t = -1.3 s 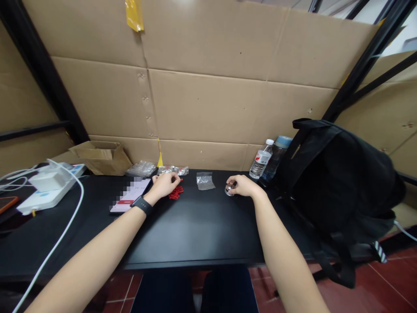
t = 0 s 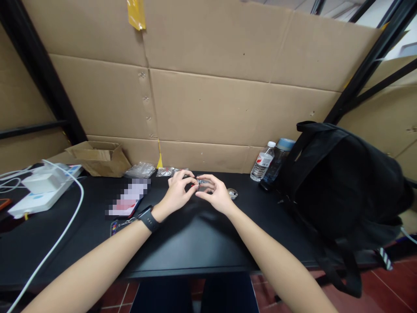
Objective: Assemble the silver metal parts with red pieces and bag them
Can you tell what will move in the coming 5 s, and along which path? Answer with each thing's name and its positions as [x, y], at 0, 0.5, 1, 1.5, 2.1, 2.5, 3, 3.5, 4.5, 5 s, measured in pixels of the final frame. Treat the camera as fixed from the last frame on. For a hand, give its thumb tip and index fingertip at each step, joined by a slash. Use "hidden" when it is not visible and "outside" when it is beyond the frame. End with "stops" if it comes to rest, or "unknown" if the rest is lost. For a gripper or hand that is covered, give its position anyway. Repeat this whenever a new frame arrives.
silver metal disc: [198, 185] [199, 185] [199, 186] [201, 187] [202, 189] [203, 185] [212, 210] stops
silver metal disc: [232, 193] [232, 193] [232, 193] [232, 193] [232, 193] [232, 193] [232, 193] [232, 193] [232, 192] [212, 183]
small red piece: [196, 185] [197, 185] [198, 186] [198, 187] [197, 191] [203, 189] [209, 198] [215, 208] stops
small red piece: hidden hidden hidden hidden hidden hidden hidden hidden [185, 179] [194, 184]
left hand: [196, 185]/[197, 186] [196, 186]/[198, 187] [197, 185]/[198, 186] [196, 190]/[200, 183] [200, 196]/[199, 186] [200, 197]/[198, 185] [171, 185]/[175, 185] unknown
right hand: [198, 194]/[199, 179] [198, 193]/[204, 185] [203, 185]/[201, 187] [202, 188]/[202, 191] [203, 193]/[203, 194] [207, 190]/[207, 191] [213, 204]/[215, 204] [228, 189]/[225, 189] [232, 196]/[229, 190] [212, 191]/[209, 180]

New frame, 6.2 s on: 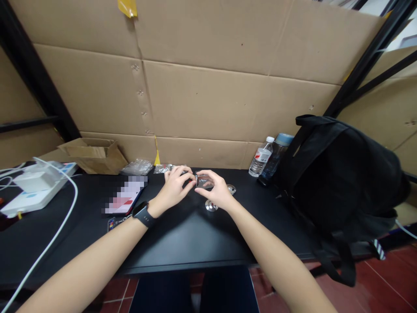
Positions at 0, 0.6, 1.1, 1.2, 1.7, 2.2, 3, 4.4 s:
silver metal disc: [197, 181] [196, 181] [196, 181] [197, 179] [197, 179] [196, 179] [197, 181] [194, 201]
small red piece: hidden hidden hidden [195, 179] [195, 180] [195, 180] [196, 181] [194, 196]
left hand: [194, 181]/[194, 182] [193, 182]/[195, 181] [192, 181]/[194, 182] [193, 181]/[194, 182] [194, 179]/[195, 180] [194, 179]/[194, 181] [195, 180]/[195, 181] [194, 197]/[193, 199]
right hand: [197, 190]/[197, 175] [196, 190]/[196, 176] [195, 189]/[198, 176] [196, 188]/[199, 175] [197, 187]/[201, 174] [195, 188]/[199, 175] [199, 184]/[199, 187] [216, 200]/[214, 203]

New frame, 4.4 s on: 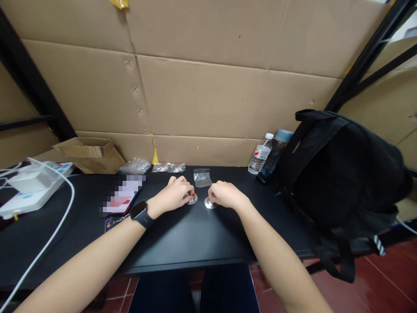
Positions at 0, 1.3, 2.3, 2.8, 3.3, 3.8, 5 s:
silver metal disc: [210, 203] [198, 180] [216, 169] [213, 183] [217, 189] [221, 194] [210, 191]
silver metal disc: [192, 199] [196, 180] [215, 169] [211, 183] [216, 189] [219, 194] [209, 191]
clear zip bag: [203, 177] [203, 177] [202, 184] [202, 191] [205, 190] stops
small red piece: [192, 195] [192, 176] [210, 170] hidden hidden hidden hidden
left hand: [193, 195]/[191, 198] [193, 179]/[193, 178] [202, 197]/[205, 188] [203, 198]/[203, 193] [208, 209]/[215, 200] [204, 211]/[212, 202] [203, 214]/[212, 203]
right hand: [215, 198]/[213, 201] [199, 179]/[201, 177] [213, 171]/[214, 162] [213, 189]/[207, 180] [219, 196]/[215, 188] [221, 202]/[220, 195] [212, 196]/[212, 185]

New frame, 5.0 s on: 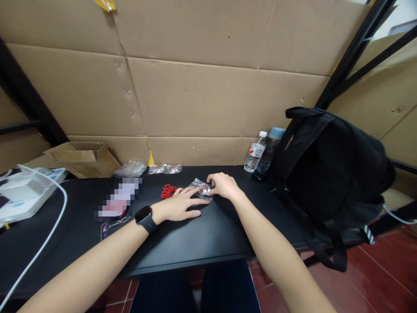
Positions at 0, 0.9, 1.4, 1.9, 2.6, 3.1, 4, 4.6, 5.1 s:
silver metal disc: [207, 190] [199, 187] [194, 184] [196, 185] [197, 187] [197, 189] [201, 190] [196, 179] [190, 170]
silver metal disc: [205, 190] [198, 187] [193, 184] [194, 185] [195, 187] [197, 189] [200, 190] [194, 179] [189, 170]
clear zip bag: [202, 190] [199, 191] [195, 191] [195, 185] [196, 185] [197, 188] [200, 189] [195, 178] [189, 169]
left hand: [200, 213]/[209, 203] [195, 210]/[205, 204] [182, 196]/[193, 189] [188, 189]/[187, 190] [186, 186]/[189, 181] [196, 192]/[196, 188] [195, 197]/[195, 196] [164, 175]/[168, 175] [171, 184]/[173, 186]
right hand: [208, 195]/[208, 185] [201, 187]/[201, 182] [204, 185]/[199, 183] [204, 187]/[203, 188] [205, 185]/[207, 189] [206, 190]/[196, 186] [202, 185]/[202, 182] [197, 190]/[194, 183] [189, 180]/[189, 173]

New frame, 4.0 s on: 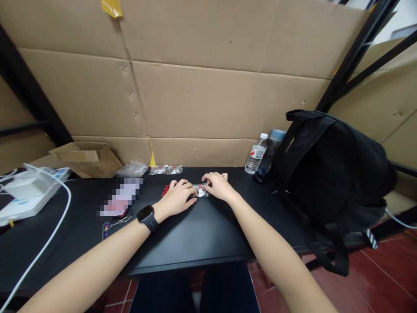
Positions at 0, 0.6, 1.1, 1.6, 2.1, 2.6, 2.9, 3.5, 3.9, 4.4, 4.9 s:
silver metal disc: [201, 191] [197, 180] [191, 171] [189, 169] [189, 169] [189, 169] [189, 169] hidden hidden hidden hidden
silver metal disc: [201, 191] [195, 180] [190, 171] [188, 169] [188, 169] [188, 169] [188, 169] hidden hidden hidden hidden
clear zip bag: [201, 190] [197, 179] [191, 170] stops
silver metal disc: hidden [227, 186] [227, 186] [226, 185] [226, 185] [225, 186] [220, 178] [188, 179] [189, 180] [188, 185] [191, 183]
left hand: [196, 197]/[196, 197] [166, 175]/[169, 176] [172, 185]/[174, 186] [174, 184]/[174, 187] [176, 186]/[175, 189] [181, 181]/[181, 181] [185, 181]/[185, 178] [188, 181]/[188, 183] stops
right hand: [203, 186]/[202, 183] [198, 191]/[195, 184] [190, 180]/[190, 174] [195, 174]/[194, 168] [228, 191]/[225, 177] [226, 192]/[224, 184] [219, 186]/[217, 177] [188, 190]/[189, 174] [187, 190]/[190, 175] [189, 184]/[193, 180] [193, 184]/[192, 186]

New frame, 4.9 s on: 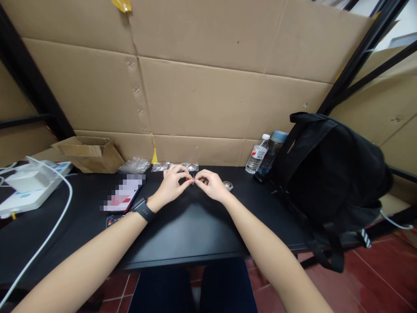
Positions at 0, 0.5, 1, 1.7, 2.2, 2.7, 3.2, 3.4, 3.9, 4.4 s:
silver metal disc: [194, 181] [194, 186] [206, 189] [210, 190] stops
silver metal disc: [227, 185] [227, 185] [227, 185] [227, 185] [226, 185] [226, 181] [195, 174] [191, 175] [192, 176] [195, 187]
small red piece: [190, 179] [197, 184] [207, 187] [211, 188] stops
small red piece: hidden hidden hidden hidden [180, 177] [182, 179] [191, 176] [190, 177] [191, 177] [196, 185]
left hand: [193, 180]/[192, 182] [195, 188]/[196, 182] [175, 179]/[177, 180] [175, 185]/[174, 186] [179, 177]/[178, 179] [182, 179]/[181, 179] [190, 176]/[191, 177] [190, 175]/[191, 176] [189, 177]/[190, 177] [194, 183]/[195, 179]
right hand: [196, 182]/[195, 184] [200, 183]/[200, 184] [209, 184]/[209, 186] [228, 191]/[224, 182] [230, 189]/[225, 182] [226, 185]/[224, 180] [197, 182]/[198, 169] [192, 184]/[194, 171] [193, 180]/[195, 178] [196, 184]/[198, 187]

